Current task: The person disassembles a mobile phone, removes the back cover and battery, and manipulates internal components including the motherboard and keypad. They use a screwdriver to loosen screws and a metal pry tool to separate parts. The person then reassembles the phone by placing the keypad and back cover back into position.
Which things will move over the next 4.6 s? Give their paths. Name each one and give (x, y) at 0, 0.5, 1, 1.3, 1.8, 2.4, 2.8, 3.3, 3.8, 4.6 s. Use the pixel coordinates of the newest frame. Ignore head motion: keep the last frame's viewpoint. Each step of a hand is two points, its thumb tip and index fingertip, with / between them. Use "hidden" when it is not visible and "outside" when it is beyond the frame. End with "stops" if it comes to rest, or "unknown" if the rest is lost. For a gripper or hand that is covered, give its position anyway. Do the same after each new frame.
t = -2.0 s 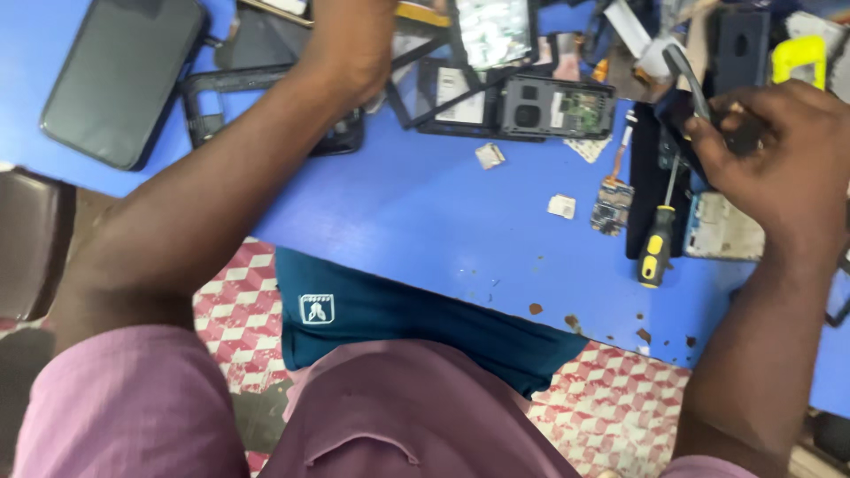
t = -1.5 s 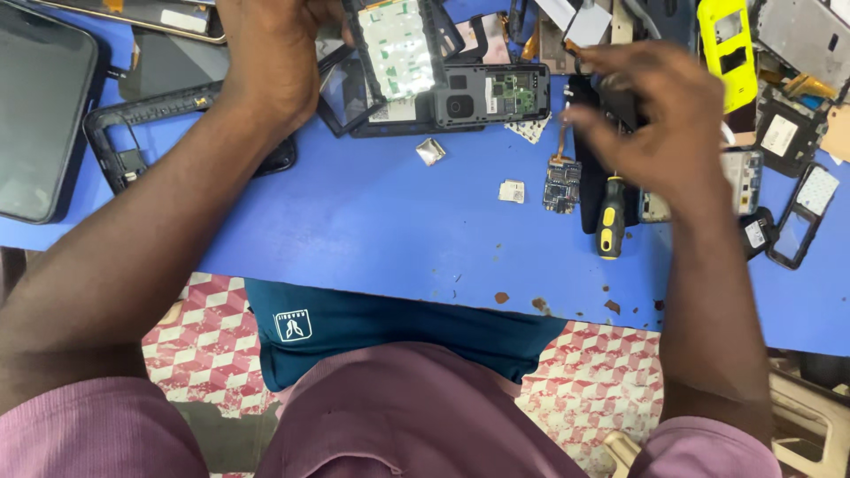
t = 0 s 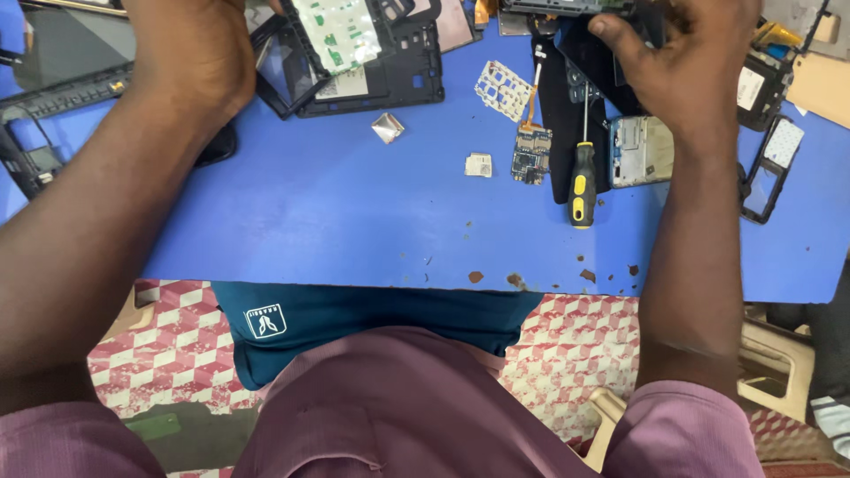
black phone body with circuit board: hidden hidden (386, 36) (388, 39) (428, 50) (452, 55) (450, 55) (443, 55) (444, 58) (443, 68)
black rubber keypad: (580, 82) (579, 87) (540, 106) (537, 94) (523, 81) (460, 126) (452, 127) (452, 123) (454, 124) (458, 135)
slim metal precision screwdriver: hidden (588, 95) (576, 89) (576, 54) (614, 26) (559, 78) (548, 78) (557, 82) (559, 83) (537, 133)
yellow and black screwdriver: (583, 177) (583, 177) (571, 202) (560, 228) stops
flat black screen sheet: (568, 126) (568, 126) (534, 154) (531, 197) stops
right hand: (610, 39)/(638, 12) (571, 113)/(571, 86) (539, 148)/(535, 79) (548, 90)/(573, 66) (563, 79)/(579, 59) (488, 122)/(506, 96) (479, 120)/(501, 100) (484, 108)/(508, 103) (485, 109)/(510, 102) (469, 175)/(487, 97)

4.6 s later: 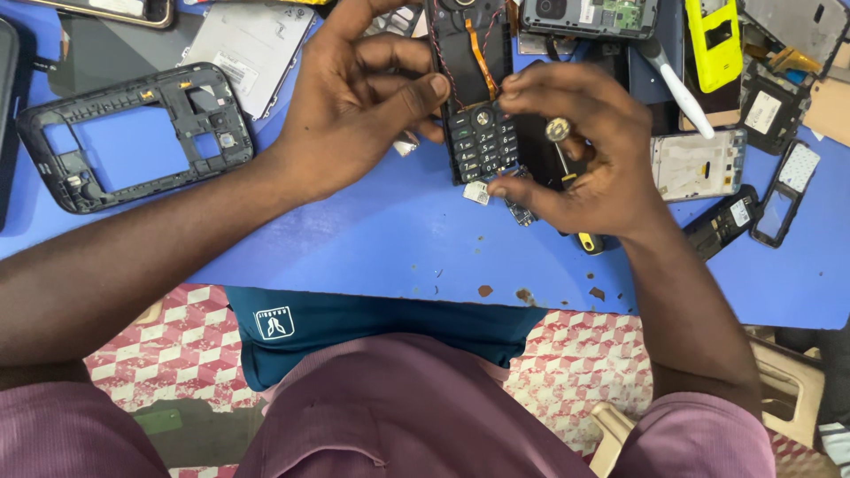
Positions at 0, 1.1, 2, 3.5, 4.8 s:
slim metal precision screwdriver: (560, 143) (581, 85) (555, 99) (564, 108) (545, 109)
left hand: (436, 85)/outside (440, 88)/outside (456, 146)/(435, 14) (463, 155)/(439, 16) (457, 149)/(443, 26)
right hand: (492, 182)/(514, 108) (509, 144)/(533, 75) (503, 144)/(509, 111) (512, 145)/(510, 130) (505, 140)/(510, 134)

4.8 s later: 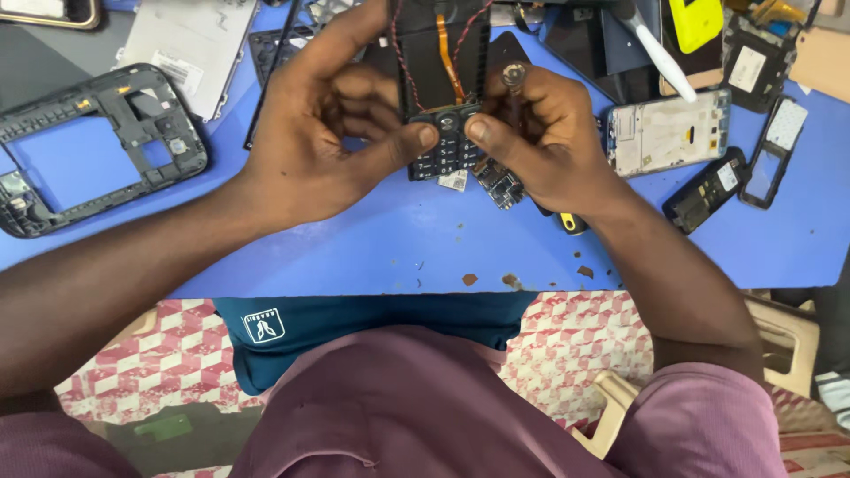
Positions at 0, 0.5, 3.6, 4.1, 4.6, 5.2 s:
black phone body with circuit board: (442, 73) (411, 55) hidden outside (416, 26) (422, 6)
black rubber keypad: (445, 143) (438, 143) hidden (422, 62) (453, 113) (443, 84)
dark blue phone front cover: (282, 66) hidden (385, 28) (508, 1) (489, 24) (506, 6)
slim metal precision screwdriver: (514, 88) (497, 86) (478, 24) (599, 4) (596, 12) (614, 3)
left hand: (419, 141)/(387, 2) (395, 126)/outside unknown
right hand: (472, 126)/(478, 118) (459, 129)/(457, 110) (463, 61)/(465, 37) (556, 31)/(552, 23) (543, 34)/(536, 30) (559, 17)/(550, 12)

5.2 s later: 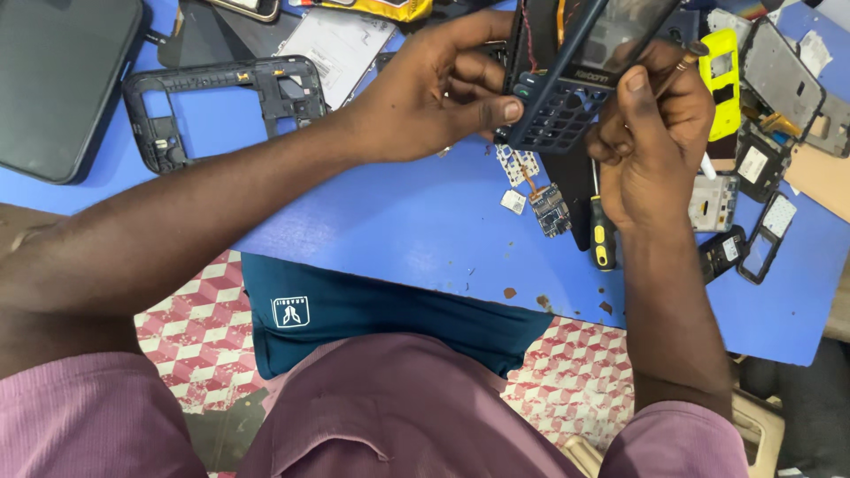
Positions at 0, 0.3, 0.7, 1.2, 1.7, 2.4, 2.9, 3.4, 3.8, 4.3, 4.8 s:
black phone body with circuit board: (538, 50) (534, 51) (525, 49) (525, 58) (523, 80) (503, 70) (509, 67) (503, 59) (488, 66) (461, 70) (478, 89)
black rubber keypad: (538, 109) (538, 111) (539, 118) (535, 124) (538, 137) (513, 138) (523, 126) (528, 104) (549, 118) (552, 131) (543, 123)
dark blue phone front cover: (594, 64) (590, 64) (575, 65) (568, 70) (545, 80) (539, 76) (556, 76) (563, 64) (529, 73) (517, 102) (506, 85)
slim metal precision screwdriver: (675, 73) (664, 72) (649, 77) (646, 83) (639, 80) (604, 97) (615, 101) (624, 104) (620, 113) (646, 133) (618, 137)
left hand: (516, 113)/(537, 34) (514, 112)/(532, 38) (512, 100)/(527, 40) (504, 92)/(530, 40) (511, 117)/(542, 84) (505, 102)/(523, 26) (498, 89)/outside (493, 82)/(506, 21) (489, 89)/(488, 30) (483, 135)/(513, 46) (487, 141)/(512, 68)
right hand: (634, 76)/(624, 73) (622, 74)/(611, 72) (609, 79)/(599, 78) (605, 79)/(602, 77) (579, 79)/(592, 66) (526, 142)/(568, 66) (550, 133)/(582, 59) (546, 124)/(590, 63) (520, 141)/(588, 66) (531, 168)/(589, 65) (521, 155)/(554, 93)

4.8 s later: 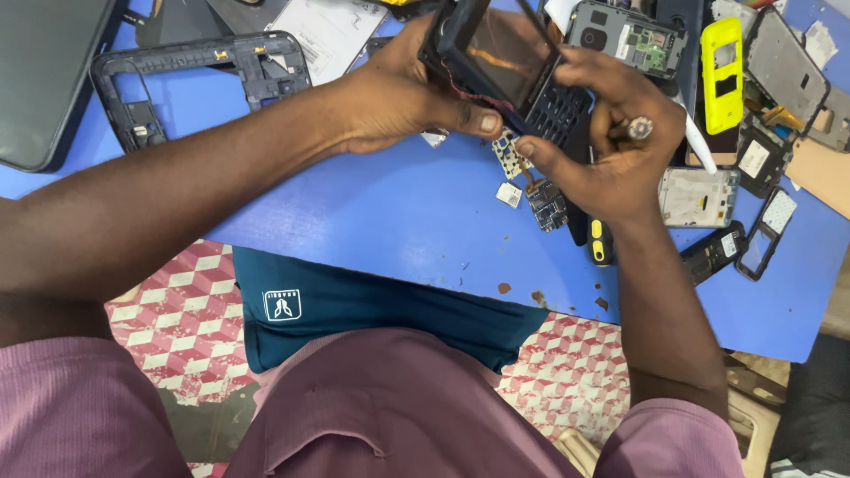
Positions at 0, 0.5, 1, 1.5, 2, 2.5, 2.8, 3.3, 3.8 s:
black phone body with circuit board: (489, 77) (503, 64) (519, 63) (515, 79) (511, 86) (521, 108) (509, 123) (510, 130) (497, 137)
black rubber keypad: (555, 114) (547, 111) (540, 109) (502, 133) (497, 136) (490, 162) (484, 175) (488, 184) (474, 192)
dark blue phone front cover: (518, 73) (513, 64) (519, 63) (515, 79) (511, 86) (521, 108) (509, 123) (510, 130) (497, 137)
slim metal precision screwdriver: (634, 130) (627, 126) (620, 144) (619, 97) (615, 92) (635, 80) (631, 84) (629, 85) (623, 93)
left hand: (496, 132)/(525, 55) (497, 122)/(514, 41) (496, 83)/(513, 56) (499, 71)/(510, 72) (501, 75)/(511, 73) (504, 88)/(504, 86) (502, 88)/(495, 86) (504, 88)/(506, 87) (503, 103)/(505, 90)
right hand: (530, 147)/(568, 83) (515, 140)/(554, 79) (510, 137)/(550, 78) (544, 100)/(538, 87) (543, 106)/(533, 93) (569, 92)/(560, 91) (565, 96)/(552, 92) (579, 91)/(557, 85) (554, 103)/(545, 92)

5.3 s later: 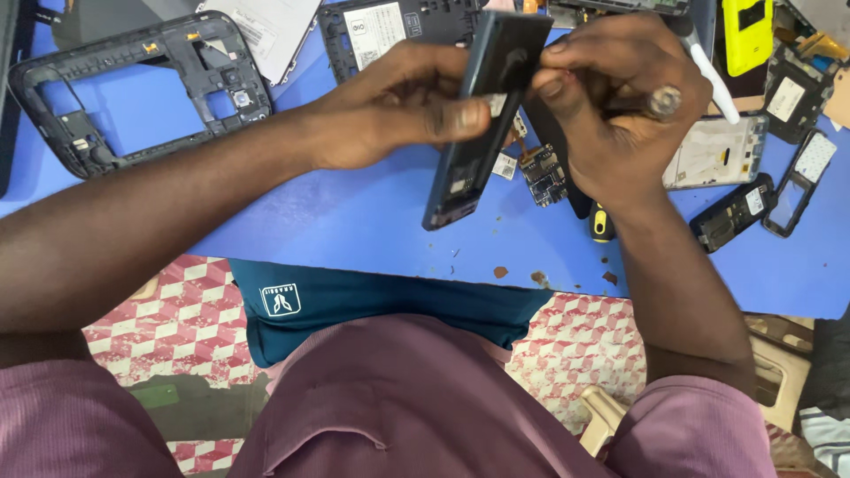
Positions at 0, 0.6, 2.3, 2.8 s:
black phone body with circuit board: (489, 117) (448, 89) (387, 47) (421, 62)
slim metal precision screwdriver: (653, 102) (542, 165) hidden hidden
left hand: (478, 110)/(512, 93) (463, 28)/(504, 54) outside (453, 9)/(463, 8)
right hand: (539, 84)/(556, 57) (529, 92)/(501, 64) unknown

